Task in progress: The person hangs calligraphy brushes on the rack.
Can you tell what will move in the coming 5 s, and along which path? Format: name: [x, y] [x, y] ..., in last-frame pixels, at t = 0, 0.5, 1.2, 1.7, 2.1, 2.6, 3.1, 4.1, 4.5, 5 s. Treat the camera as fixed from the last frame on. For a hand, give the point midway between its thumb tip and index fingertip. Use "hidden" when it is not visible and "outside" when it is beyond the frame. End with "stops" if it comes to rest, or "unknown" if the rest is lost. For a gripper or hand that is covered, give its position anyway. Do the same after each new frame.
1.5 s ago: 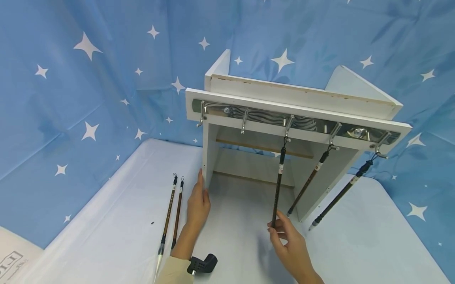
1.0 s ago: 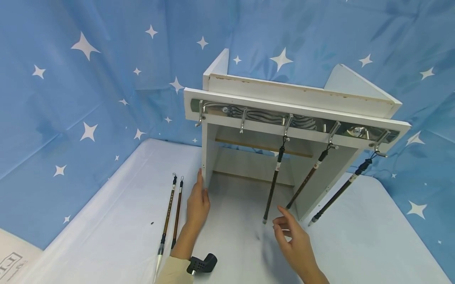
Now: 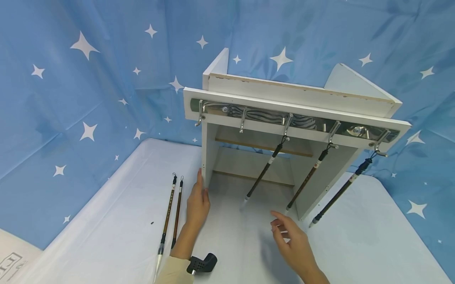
brown calligraphy brush: [168, 218] [168, 218] [168, 218] [168, 218] [168, 218] [168, 218] [168, 218] [168, 219] [166, 217] [171, 207]
left hand: [206, 180] [206, 180] [206, 180] [207, 179] [208, 179] [195, 183] [171, 197] [170, 215] [169, 214] [174, 204]
right hand: [276, 221] [336, 205] [329, 213] [315, 207] [306, 195] [311, 196] stops

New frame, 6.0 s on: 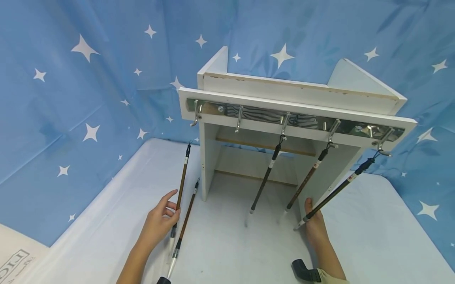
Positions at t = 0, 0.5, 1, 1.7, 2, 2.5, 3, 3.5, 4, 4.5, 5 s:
brown calligraphy brush: [181, 192] [177, 184] [175, 179] [182, 179] [184, 178] [185, 178] [185, 175] [186, 175] [188, 177] [190, 176] [194, 175]
left hand: [181, 202] [179, 199] [179, 198] [184, 201] [186, 201] [187, 202] [188, 202] [188, 200] [189, 200] [193, 202] [198, 208]

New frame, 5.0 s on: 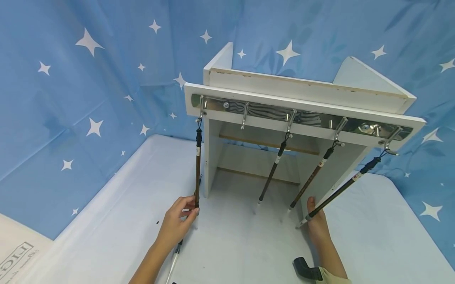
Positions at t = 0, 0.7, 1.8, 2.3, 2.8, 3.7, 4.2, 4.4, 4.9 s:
brown calligraphy brush: [198, 171] [198, 169] [203, 163] stops
reddish-brown calligraphy brush: [188, 221] [188, 221] [185, 222] [197, 218] [201, 207] [201, 197] [192, 186] [202, 183] [227, 179]
left hand: [201, 205] [200, 208] [192, 216] [202, 208] [205, 204] [204, 200] [195, 197] [204, 197] [222, 194]

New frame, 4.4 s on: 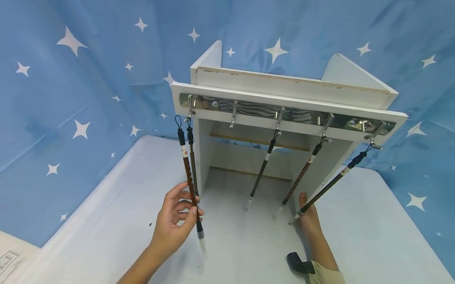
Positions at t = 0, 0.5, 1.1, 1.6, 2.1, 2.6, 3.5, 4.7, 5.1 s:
reddish-brown calligraphy brush: [191, 184] [214, 179] [218, 186] [218, 188] [218, 188] [218, 188] [221, 184] [223, 172] [224, 171]
left hand: [195, 198] [213, 193] [219, 197] [220, 198] unknown

